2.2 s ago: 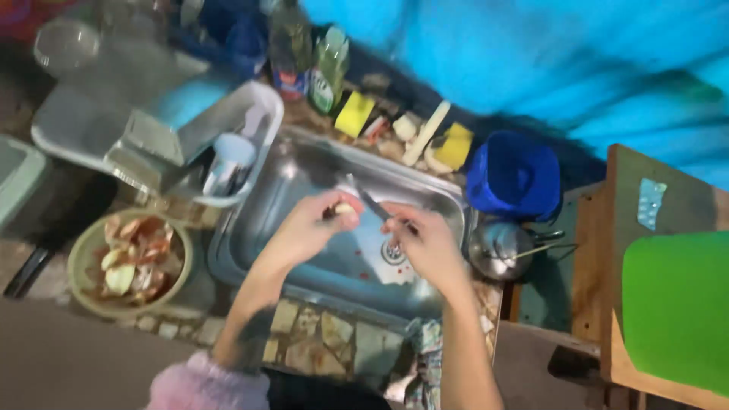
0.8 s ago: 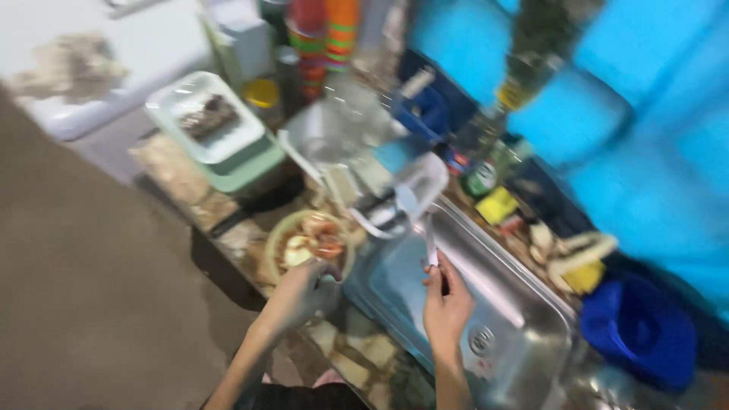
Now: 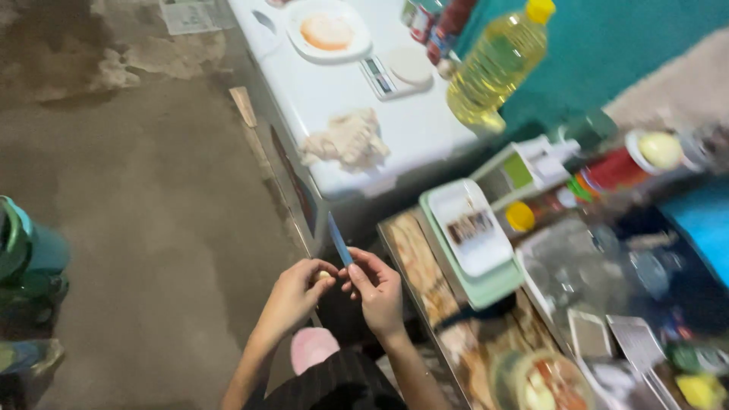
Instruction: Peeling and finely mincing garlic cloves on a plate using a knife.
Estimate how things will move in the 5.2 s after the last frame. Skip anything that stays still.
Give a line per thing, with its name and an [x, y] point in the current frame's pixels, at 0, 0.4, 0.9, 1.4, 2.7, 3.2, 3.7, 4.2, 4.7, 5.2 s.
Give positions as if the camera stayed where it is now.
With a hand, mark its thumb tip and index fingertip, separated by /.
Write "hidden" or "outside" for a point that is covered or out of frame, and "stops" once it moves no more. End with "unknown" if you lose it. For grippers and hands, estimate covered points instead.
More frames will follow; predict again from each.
small black-handled knife: [344, 253] [270, 204] [35, 60] outside outside outside outside outside outside outside
peeled garlic clove: [323, 276] [290, 268] [231, 175] [138, 111] hidden hidden [109, 81] [109, 81] [109, 81] [122, 89]
left hand: [332, 278]/[331, 269] [299, 274]/[298, 267] [235, 175]/[251, 183] [149, 114]/[164, 120] [130, 73]/[135, 65] outside outside outside [105, 91]/[112, 92] [139, 107]/[143, 103]
right hand: [353, 265]/[347, 248] [316, 241]/[313, 228] [221, 187]/[203, 183] [186, 141]/[183, 138] [160, 80]/[163, 71] outside outside [49, 68]/[50, 80] [176, 107]/[183, 111] [161, 121]/[165, 105]

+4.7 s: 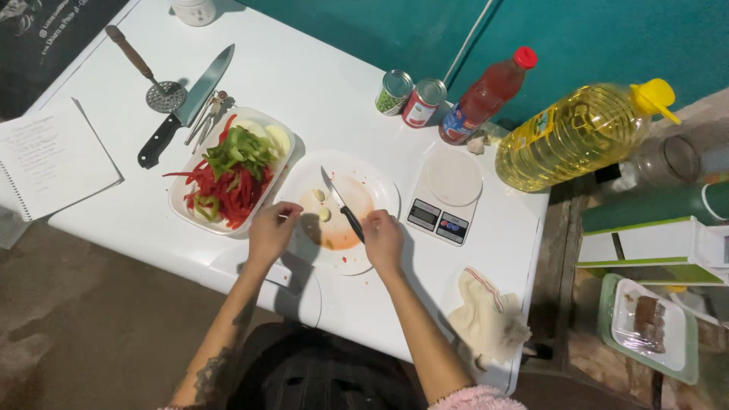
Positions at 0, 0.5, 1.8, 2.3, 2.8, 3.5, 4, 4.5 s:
small black-handled knife: [344, 207] [346, 218] [362, 228] [365, 233] hidden hidden hidden [372, 222]
left hand: [295, 212]/[298, 209] [325, 223]/[328, 217] [327, 228]/[327, 224] [345, 191]/[345, 182] [361, 187]/[366, 173] [369, 190]/[367, 174] [371, 185]/[370, 172] [373, 185]/[370, 168]
right hand: [367, 219]/[372, 221] [349, 237]/[353, 217] [327, 191]/[329, 179] [324, 200]/[332, 184] [332, 201]/[341, 175] [311, 209]/[328, 172] [307, 209]/[333, 172] [314, 205]/[342, 171]

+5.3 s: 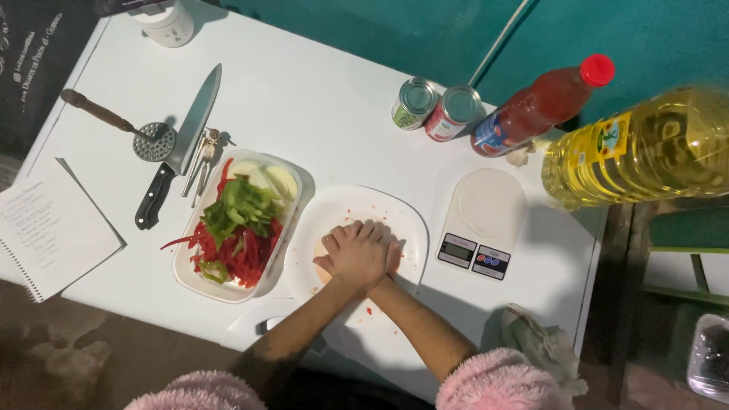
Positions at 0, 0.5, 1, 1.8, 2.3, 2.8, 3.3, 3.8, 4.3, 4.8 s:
small black-handled knife: hidden hidden hidden [377, 251] [390, 315] [375, 275] [373, 279] [387, 289] [387, 312] [383, 310]
left hand: [389, 253]/[377, 248] [389, 258]/[381, 253] [394, 265]/[389, 254] [394, 275]/[389, 268] [324, 250]/[341, 253] [328, 294]/[338, 280] [333, 289]/[337, 277] [363, 301]/[368, 293] [357, 299]/[368, 287] [368, 296]/[368, 289]
right hand: [312, 280]/[322, 248] [316, 286]/[322, 262] [319, 295]/[329, 269] [322, 287]/[332, 263] [365, 251]/[365, 244] [356, 308]/[363, 293] [377, 298]/[383, 282] [394, 309]/[397, 293] [388, 335]/[392, 311] [388, 337]/[385, 313]

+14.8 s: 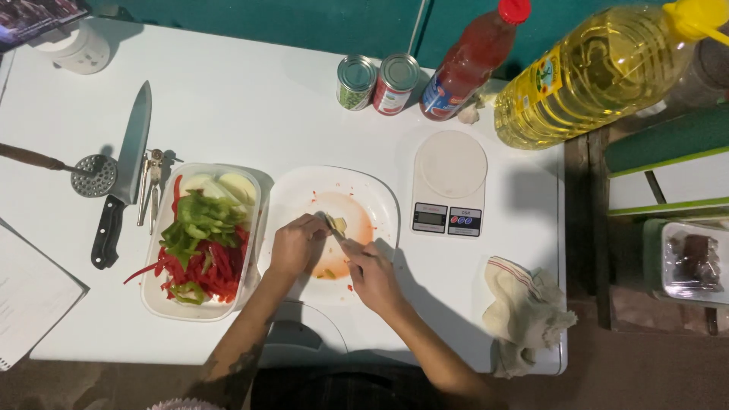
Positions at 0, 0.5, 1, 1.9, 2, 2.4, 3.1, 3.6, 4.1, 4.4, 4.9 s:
small black-handled knife: [339, 238] [338, 234] [341, 247] [362, 242] [365, 236] [359, 228] [355, 238] [372, 245] [347, 251] [345, 252] [355, 251]
left hand: [320, 232]/[325, 231] [325, 231]/[325, 228] [323, 231]/[325, 228] [318, 225]/[324, 218] [318, 225]/[324, 221] [320, 230]/[324, 225] [323, 233]/[332, 223] [328, 238]/[342, 215] [331, 239]/[330, 224] [328, 240]/[324, 231] [326, 246]/[323, 224]
right hand: [353, 264]/[344, 244] [348, 261]/[339, 243] [356, 273]/[348, 253] [382, 252]/[376, 241] [384, 244]/[378, 236] [379, 230]/[372, 226] [365, 254]/[358, 243] [384, 264]/[385, 253] [353, 280]/[351, 256] [352, 280]/[348, 259] [368, 274]/[359, 259]

